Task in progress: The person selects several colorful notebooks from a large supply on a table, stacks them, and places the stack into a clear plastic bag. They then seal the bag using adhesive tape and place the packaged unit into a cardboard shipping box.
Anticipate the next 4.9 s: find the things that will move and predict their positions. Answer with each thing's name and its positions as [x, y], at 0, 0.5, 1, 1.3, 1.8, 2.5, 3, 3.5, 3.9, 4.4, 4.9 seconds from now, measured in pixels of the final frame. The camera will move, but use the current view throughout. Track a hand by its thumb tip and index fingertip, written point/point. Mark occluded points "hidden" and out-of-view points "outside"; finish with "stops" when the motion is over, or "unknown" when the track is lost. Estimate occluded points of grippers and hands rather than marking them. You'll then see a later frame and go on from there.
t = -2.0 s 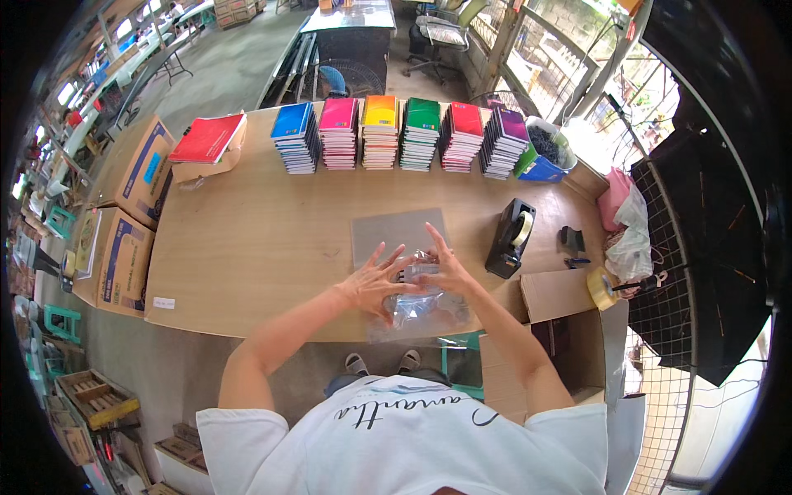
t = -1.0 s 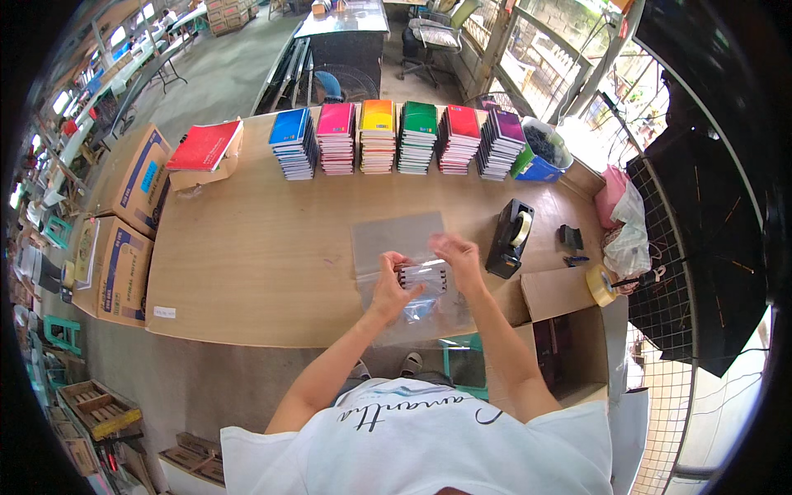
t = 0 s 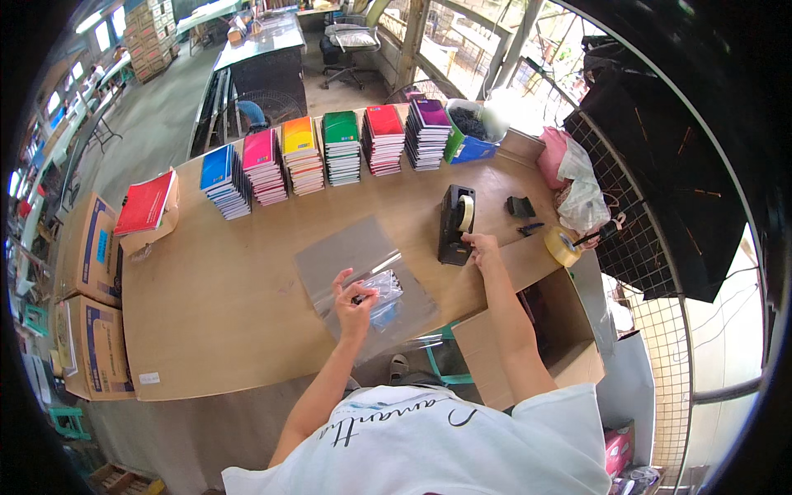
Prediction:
plastic-wrapped notebook bundle: [382, 296] [376, 298] [377, 296] [401, 290] [382, 301] [384, 297] [391, 298] stops
left hand: [376, 298]/[372, 295] [371, 295]/[367, 296] [372, 296]/[356, 253] [388, 308]/[360, 250] [362, 304]/[380, 283] [388, 310]/[356, 278] [383, 320]/[385, 297] [367, 333]/[402, 305] [394, 319]/[405, 294] [404, 299]/[394, 295] [402, 294]/[382, 265]
right hand: [464, 230]/[462, 237] [416, 267]/[414, 275] [381, 308]/[390, 317] [414, 304]/[390, 290] [413, 305]/[396, 286] [390, 322]/[415, 270] [414, 247]/[419, 234] [408, 292]/[405, 287] [394, 291]/[406, 236] [402, 276]/[414, 236] [403, 286]/[400, 278]

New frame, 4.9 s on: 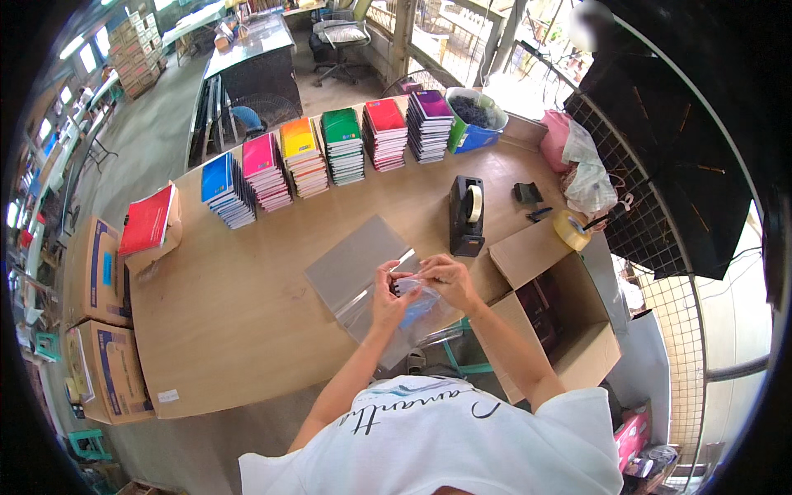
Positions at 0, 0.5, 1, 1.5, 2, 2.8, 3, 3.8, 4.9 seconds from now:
plastic-wrapped notebook bundle: [415, 298] [419, 297] [422, 297] [427, 303] [428, 321] [556, 319] [547, 329] hidden hidden
blue spiral notebook: [217, 177] [217, 177] [217, 177] [217, 177] [217, 177] [217, 177] [217, 177] [217, 177] [247, 215]
left hand: [421, 292]/[399, 264] [418, 297]/[414, 293] [420, 297]/[415, 301] [424, 298]/[419, 296] [425, 342]/[437, 311] [380, 352]/[378, 308] [382, 352]/[381, 310] [393, 359]/[392, 320] [236, 221]/[239, 214]
right hand: [422, 284]/[419, 275] [467, 246]/[471, 236] [469, 249]/[464, 257] [431, 301]/[434, 318] [443, 297]/[427, 310] [563, 328]/[568, 318] [541, 342]/[555, 321] [439, 332]/[419, 319] [260, 148]/[275, 145]

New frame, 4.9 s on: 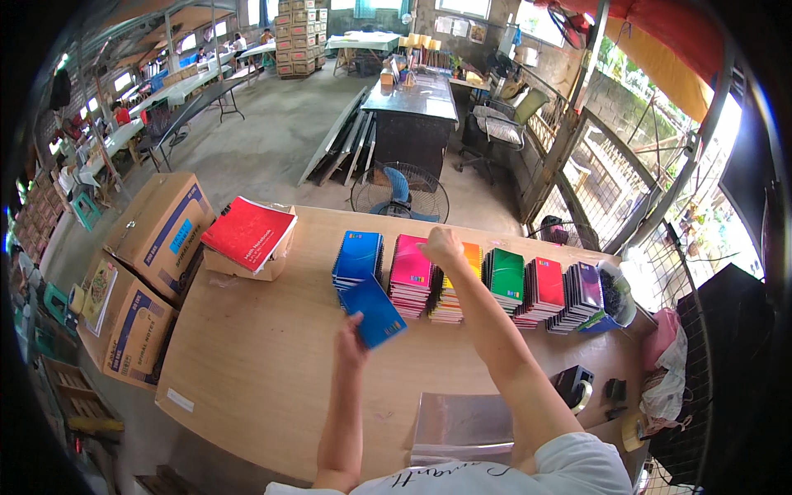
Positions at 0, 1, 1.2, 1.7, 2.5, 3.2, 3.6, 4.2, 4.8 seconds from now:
blue spiral notebook: [372, 312] [398, 336] [413, 345] [426, 350] [445, 353] hidden hidden hidden hidden
pink spiral notebook: [412, 260] [421, 250] [407, 328] [427, 338] hidden hidden hidden hidden hidden
yellow spiral notebook: [464, 261] [464, 261] [464, 261] [466, 299] [463, 355] [460, 354] [475, 394] [485, 395] [485, 400]
green spiral notebook: [506, 273] [506, 273] [506, 273] [506, 273] [506, 273] [506, 273] [474, 374] [482, 364] [492, 379]
red spiral notebook: [548, 282] [548, 282] [548, 282] [548, 282] [548, 282] [548, 282] [548, 282] [548, 282] [473, 366]
left hand: [359, 313]/[362, 302] [373, 329]/[387, 315] [388, 328]/[397, 320] [412, 334]/[419, 322] [435, 347]/[447, 335] [454, 350]/[447, 330] [448, 349]/[472, 348] [476, 373]/[480, 346] [467, 368]/[470, 355]
right hand: [416, 247]/[431, 250] [417, 260]/[425, 247] [457, 273]/[473, 265] [471, 293]/[453, 272] [469, 336]/[470, 322] [528, 274]/[541, 263] [476, 360]/[460, 348] [551, 280]/[552, 277] [526, 335]/[529, 337]

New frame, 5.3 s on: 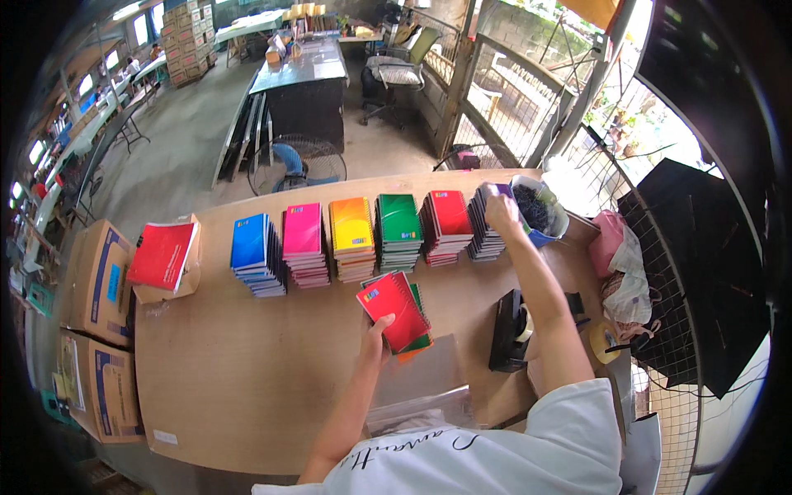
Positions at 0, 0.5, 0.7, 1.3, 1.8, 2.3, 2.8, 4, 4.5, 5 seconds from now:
blue spiral notebook: hidden hidden hidden [479, 400] [424, 411] [427, 420] [427, 417] [425, 418] [432, 408] [414, 403]
red spiral notebook: [394, 311] [396, 324] [378, 350] hidden hidden hidden hidden hidden hidden hidden
purple spiral notebook: [499, 199] [426, 314] [410, 347] hidden hidden hidden hidden hidden hidden hidden
left hand: [393, 315]/[385, 297] [397, 329]/[409, 313] [403, 349]/[411, 338] [400, 430]/[390, 396] [426, 424]/[397, 367] [432, 430]/[398, 372] [433, 421]/[415, 376] [427, 422]/[410, 385] [387, 430]/[352, 388] [382, 426]/[351, 382]
right hand: [489, 212]/[494, 207] [430, 340]/[431, 314] [421, 386]/[419, 361] [486, 411]/[481, 380] [429, 415]/[453, 360] [424, 437]/[452, 374] [427, 427]/[451, 374] [419, 412]/[435, 380] [419, 401]/[425, 371] [395, 403]/[405, 375]

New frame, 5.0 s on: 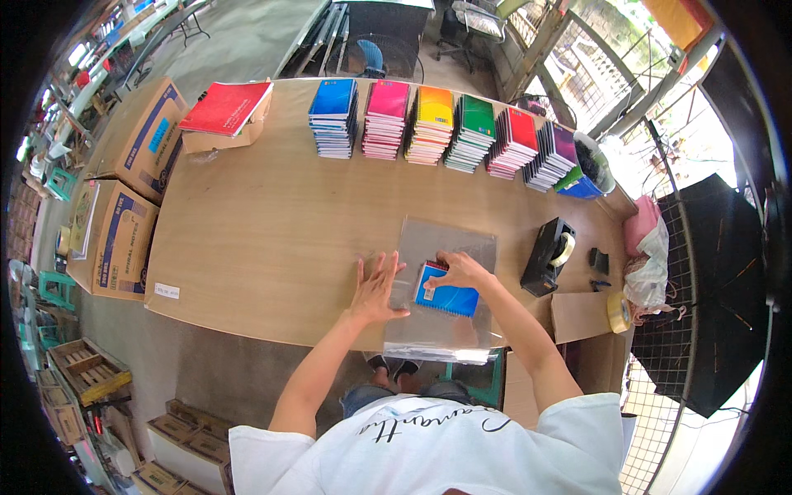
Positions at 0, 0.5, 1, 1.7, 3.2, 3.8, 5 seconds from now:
blue spiral notebook: [447, 291] [450, 286] [468, 290] stops
left hand: [404, 313]/[393, 253] [406, 312]/[396, 256] [415, 336]/[414, 331] [441, 308]/[444, 291] [448, 334]/[464, 298] [448, 329]/[464, 293] [452, 321]/[463, 287]
right hand: [428, 288]/[441, 267] [432, 283]/[447, 254] [479, 291]/[476, 295] [485, 288]/[487, 287] [459, 240]/[460, 236] [457, 249]/[458, 247] [454, 258]/[450, 253]

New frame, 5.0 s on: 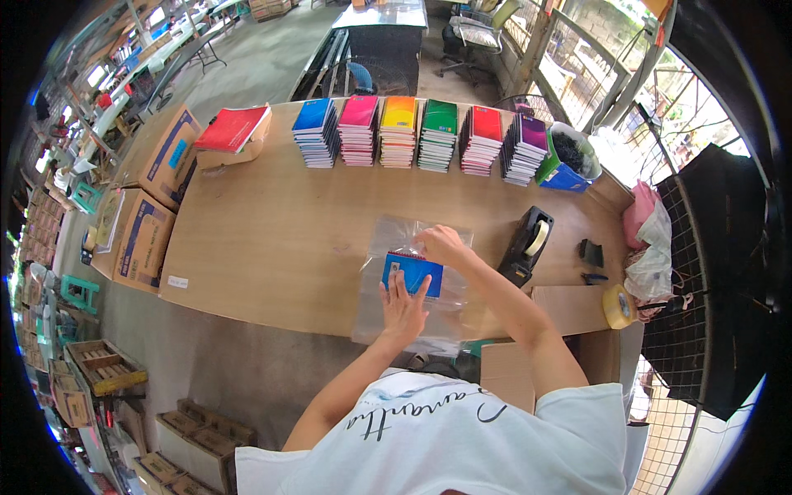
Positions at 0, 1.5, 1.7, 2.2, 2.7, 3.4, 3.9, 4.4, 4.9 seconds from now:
clear plastic wrapping sheet: [412, 278] [432, 273] [421, 275] [434, 279] stops
left hand: [424, 313]/[430, 277] [407, 304]/[421, 278] [414, 265]/[428, 260] [416, 289]/[433, 274] [413, 297]/[427, 279] [415, 295]/[427, 277] [418, 298]/[430, 281] [422, 305]/[436, 281] [390, 293]/[395, 288]
right hand: [423, 251]/[419, 246] [421, 294]/[433, 276] [416, 291]/[430, 272] [415, 298]/[436, 280] [506, 304]/[512, 300] [509, 286]/[505, 289] [443, 267]/[445, 279] [438, 289]/[458, 305] [432, 263]/[460, 269]

